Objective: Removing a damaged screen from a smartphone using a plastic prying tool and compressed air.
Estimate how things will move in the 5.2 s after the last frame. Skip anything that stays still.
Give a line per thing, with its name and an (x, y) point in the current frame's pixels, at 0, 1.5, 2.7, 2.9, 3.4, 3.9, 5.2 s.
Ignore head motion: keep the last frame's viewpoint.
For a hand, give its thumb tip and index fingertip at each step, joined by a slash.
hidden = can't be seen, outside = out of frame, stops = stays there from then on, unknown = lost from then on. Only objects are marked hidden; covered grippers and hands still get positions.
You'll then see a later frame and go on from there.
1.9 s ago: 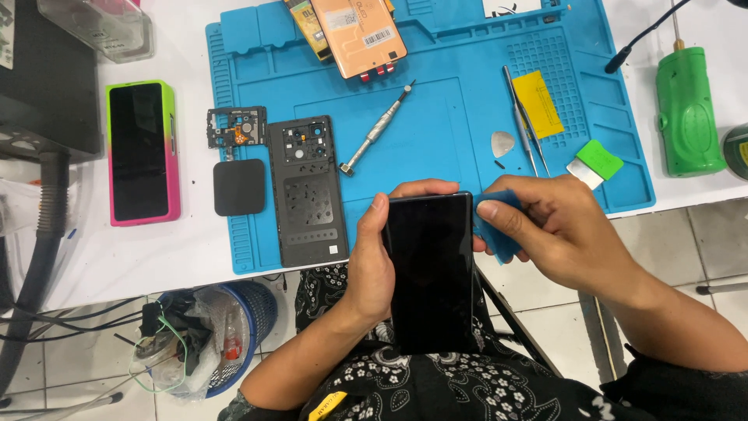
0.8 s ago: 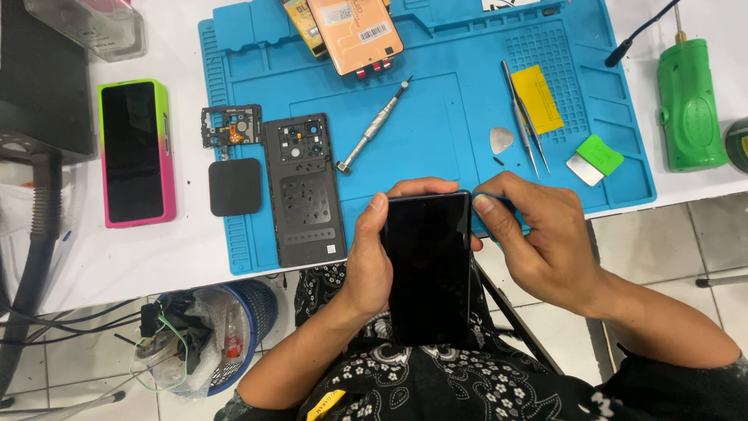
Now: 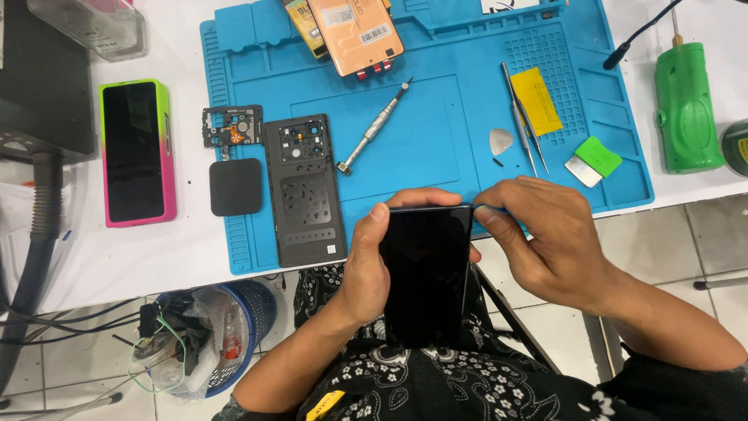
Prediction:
black smartphone: (425, 275) (422, 288) stops
blue plastic prying card: (498, 215) (495, 232) (499, 246) (496, 247) (498, 242) (497, 243) (492, 252)
left hand: (384, 202)/(455, 203) (390, 215)/(462, 223) (383, 234)/(461, 235) (388, 232)/(461, 237) (386, 231)/(462, 234) (376, 227)/(460, 226) (376, 230)/(456, 227)
right hand: (483, 210)/(480, 221) (484, 228)/(491, 230) (487, 235)/(493, 242) (503, 228)/(495, 239) (492, 236)/(493, 239) (487, 234)/(486, 243) (483, 236)/(482, 238)

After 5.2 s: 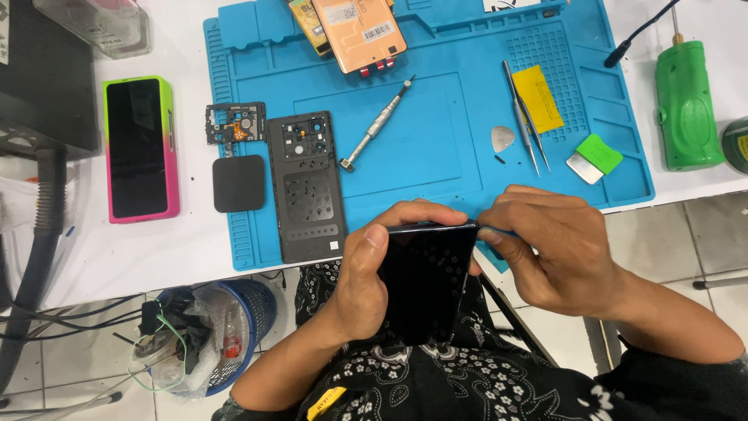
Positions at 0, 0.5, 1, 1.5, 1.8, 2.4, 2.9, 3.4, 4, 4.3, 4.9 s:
left hand: (381, 223)/(459, 221) (380, 227)/(456, 227) (385, 230)/(458, 232) (390, 231)/(461, 234) (394, 231)/(462, 237) (385, 230)/(463, 230) (383, 237)/(462, 233) (387, 250)/(465, 244) (396, 253)/(467, 248) (396, 251)/(468, 248) (398, 248)/(466, 241)
right hand: (486, 231)/(485, 233) (483, 233)/(487, 236) (486, 230)/(489, 238) (490, 219)/(495, 235) (501, 213)/(493, 234) (495, 227)/(497, 237) (488, 235)/(494, 233) (492, 240)/(491, 244) (499, 235)/(489, 248) stops

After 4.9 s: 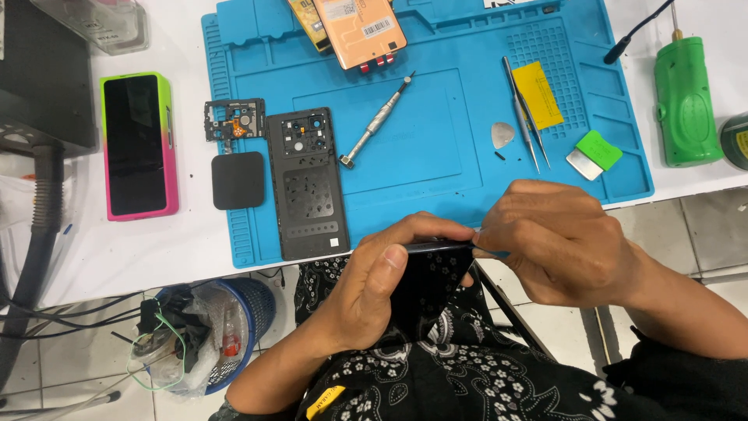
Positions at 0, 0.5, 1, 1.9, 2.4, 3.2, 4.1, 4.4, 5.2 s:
blue plastic prying card: (496, 253) (500, 237) (505, 234) (494, 235) (491, 240) (483, 240) (488, 237) stops
left hand: (400, 245)/(467, 237) (398, 228)/(469, 229) (388, 221)/(462, 223) (379, 216)/(457, 217) (386, 224)/(459, 225) (394, 231)/(462, 234) (389, 223)/(461, 227) (384, 218)/(457, 220) (381, 217)/(460, 219)
right hand: (503, 230)/(489, 247) (485, 238)/(493, 233) (487, 240)/(489, 221) (480, 233)/(481, 234) (485, 226)/(484, 231) (490, 214)/(493, 236) (485, 239)/(491, 243) (480, 233)/(480, 238) (487, 234)/(477, 249)

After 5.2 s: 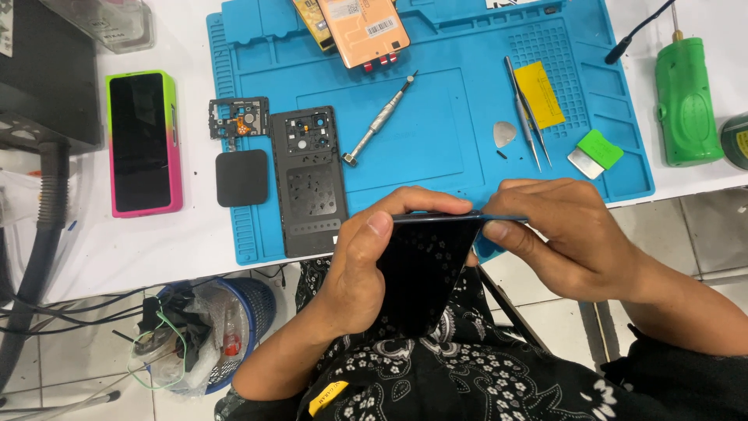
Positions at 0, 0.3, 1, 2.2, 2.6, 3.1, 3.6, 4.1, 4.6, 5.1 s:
black smartphone: (422, 276) (423, 280) (422, 283) (424, 287) (421, 292) (423, 303) (422, 306) (419, 304) (422, 308) (427, 308)
blue plastic prying card: (493, 235) (493, 244) (492, 246) (492, 249) (492, 247) (485, 260) (483, 268) (484, 267) (493, 262) (507, 259)
left hand: (387, 208)/(463, 212) (384, 216)/(462, 219) (394, 229)/(466, 231) (403, 229)/(471, 233) (390, 216)/(459, 225) (390, 220)/(454, 230) (389, 221)/(451, 234) (387, 222)/(451, 232) (392, 225)/(456, 236) (402, 225)/(462, 239)
right hand: (490, 227)/(479, 243) (484, 232)/(489, 235) (485, 230)/(509, 245) (484, 239)/(508, 241) (486, 241)/(499, 251) (476, 247)/(498, 275) (473, 261)/(501, 288) (476, 252)/(482, 276) (477, 248)/(491, 270) (482, 257)/(525, 264)

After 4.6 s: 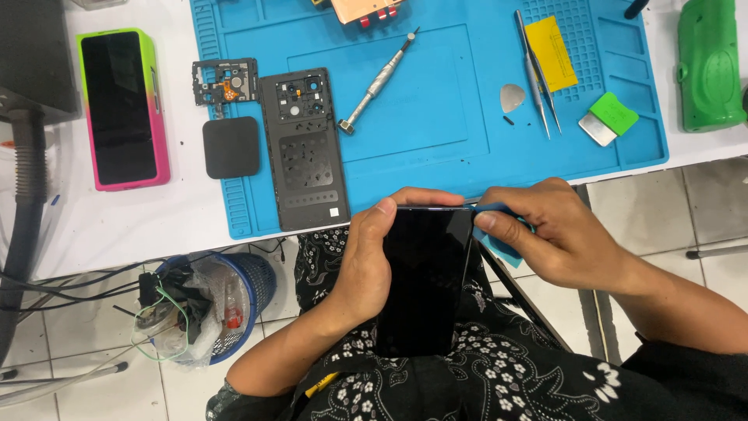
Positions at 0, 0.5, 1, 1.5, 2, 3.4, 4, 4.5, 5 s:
blue plastic prying card: (498, 233) (513, 229) (509, 231) (513, 233) (514, 225) (497, 247) (519, 236) (513, 232) (506, 243)
right hand: (482, 218)/(496, 241) (487, 227)/(532, 235) (482, 230)/(523, 240) (486, 235)/(527, 242) (493, 226)/(497, 253) (477, 239)/(489, 274) (487, 238)/(545, 238) (486, 232)/(496, 258) (482, 238)/(500, 268)

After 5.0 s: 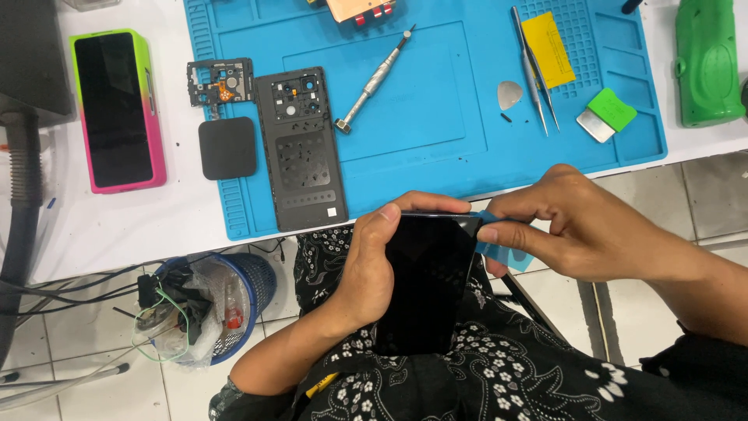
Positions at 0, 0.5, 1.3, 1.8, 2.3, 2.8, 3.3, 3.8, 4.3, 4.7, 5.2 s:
blue plastic prying card: (504, 242) (497, 248) (500, 233) (505, 246) (495, 254) (498, 258) (497, 247) (500, 245) (499, 252) (496, 257) (502, 256)
right hand: (480, 237)/(499, 267) (476, 247)/(491, 276) (483, 238)/(478, 256) (478, 239)/(497, 273) (471, 249)/(493, 281) (476, 257)/(525, 267) (483, 246)/(481, 265) (482, 234)/(489, 261) (477, 243)/(504, 275) (472, 252)/(506, 282) (481, 255)/(528, 264)

